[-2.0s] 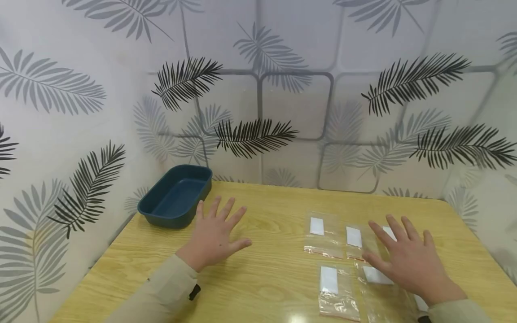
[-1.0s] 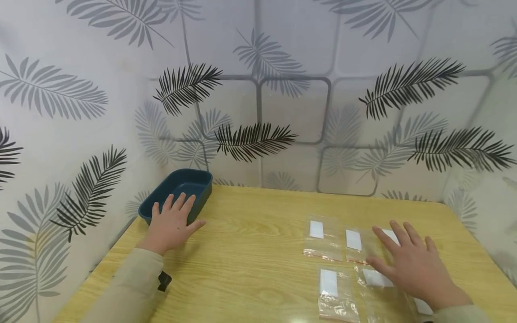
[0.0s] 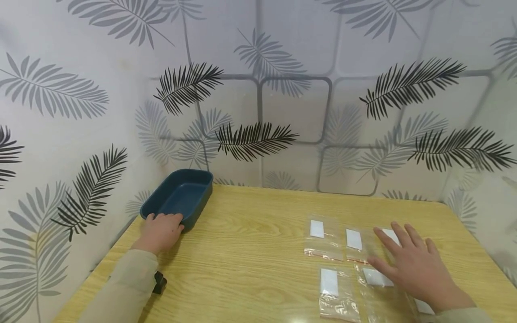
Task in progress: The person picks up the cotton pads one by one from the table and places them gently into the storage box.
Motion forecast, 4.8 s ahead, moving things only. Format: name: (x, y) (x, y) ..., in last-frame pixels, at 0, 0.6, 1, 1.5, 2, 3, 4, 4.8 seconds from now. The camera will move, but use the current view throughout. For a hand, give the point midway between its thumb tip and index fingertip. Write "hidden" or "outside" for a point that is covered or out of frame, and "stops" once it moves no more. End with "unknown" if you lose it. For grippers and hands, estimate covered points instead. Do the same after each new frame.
dark blue storage box: (178, 197) (187, 205) (204, 212) (231, 222) (252, 233) (274, 250) stops
left hand: (191, 220) (206, 229) (223, 238) (246, 252) (272, 267) (265, 226) (250, 221) (250, 221)
right hand: (363, 238) (361, 238) (358, 238) (353, 239) (348, 240) (341, 243) (326, 272) (324, 274)

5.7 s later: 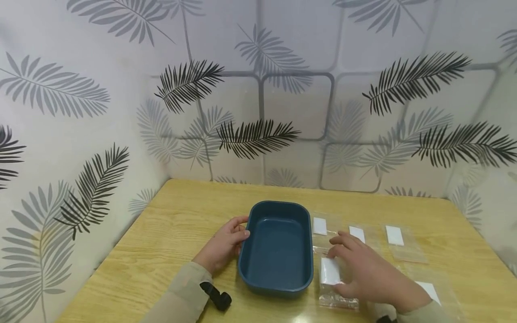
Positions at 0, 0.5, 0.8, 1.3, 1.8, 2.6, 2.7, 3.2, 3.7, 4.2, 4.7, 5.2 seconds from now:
cotton pad in clear bag: (335, 282) (324, 268) (305, 256) (280, 240) (283, 253) stops
right hand: (327, 264) (317, 252) (301, 242) (279, 228) unknown

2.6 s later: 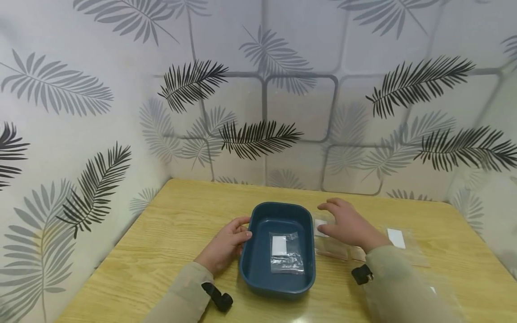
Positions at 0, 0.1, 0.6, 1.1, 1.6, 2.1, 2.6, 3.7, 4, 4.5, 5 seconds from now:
cotton pad in clear bag: (328, 239) (328, 239) (328, 239) (328, 239) (328, 239) (329, 240) (330, 241) (325, 231) (306, 231) (280, 238) (275, 255)
right hand: (315, 213) (317, 215) (318, 221) (318, 224) (320, 226) (321, 226) (321, 227) (318, 214) (299, 215) (276, 222) (272, 222)

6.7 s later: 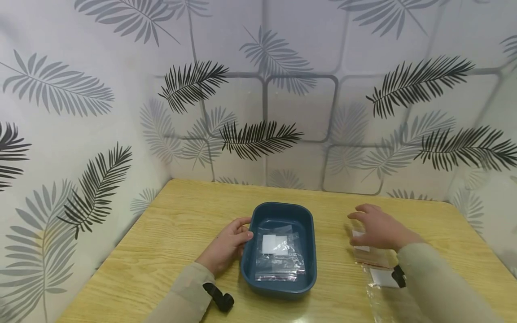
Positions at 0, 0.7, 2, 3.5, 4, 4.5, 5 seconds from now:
cotton pad in clear bag: (366, 250) (366, 247) (358, 238) (291, 235) (290, 258) stops
right hand: (342, 224) (352, 236) (346, 225) (285, 222) (288, 221) (298, 222) (320, 222)

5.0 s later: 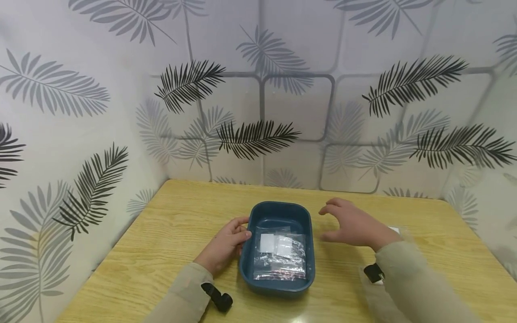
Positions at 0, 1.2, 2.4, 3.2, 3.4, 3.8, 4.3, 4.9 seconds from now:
cotton pad in clear bag: (397, 232) (397, 232) (400, 243) (400, 244) (401, 245) (401, 243) (381, 234) (338, 234)
right hand: (317, 220) (372, 226) (383, 231) (383, 233) (385, 234) (384, 230) (364, 221) (326, 223)

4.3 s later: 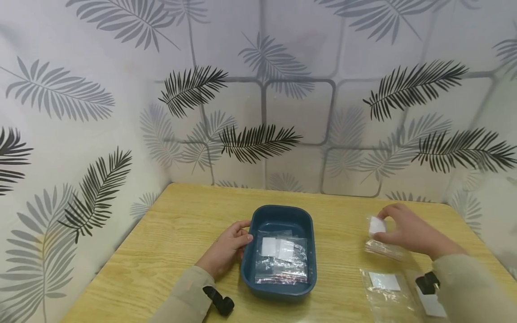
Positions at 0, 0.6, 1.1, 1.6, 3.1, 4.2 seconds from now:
cotton pad in clear bag: (383, 237) (340, 237) (306, 240) (289, 248) (289, 262) (289, 262)
right hand: (366, 225) (328, 226) (297, 229) (284, 228) (332, 238) (371, 270)

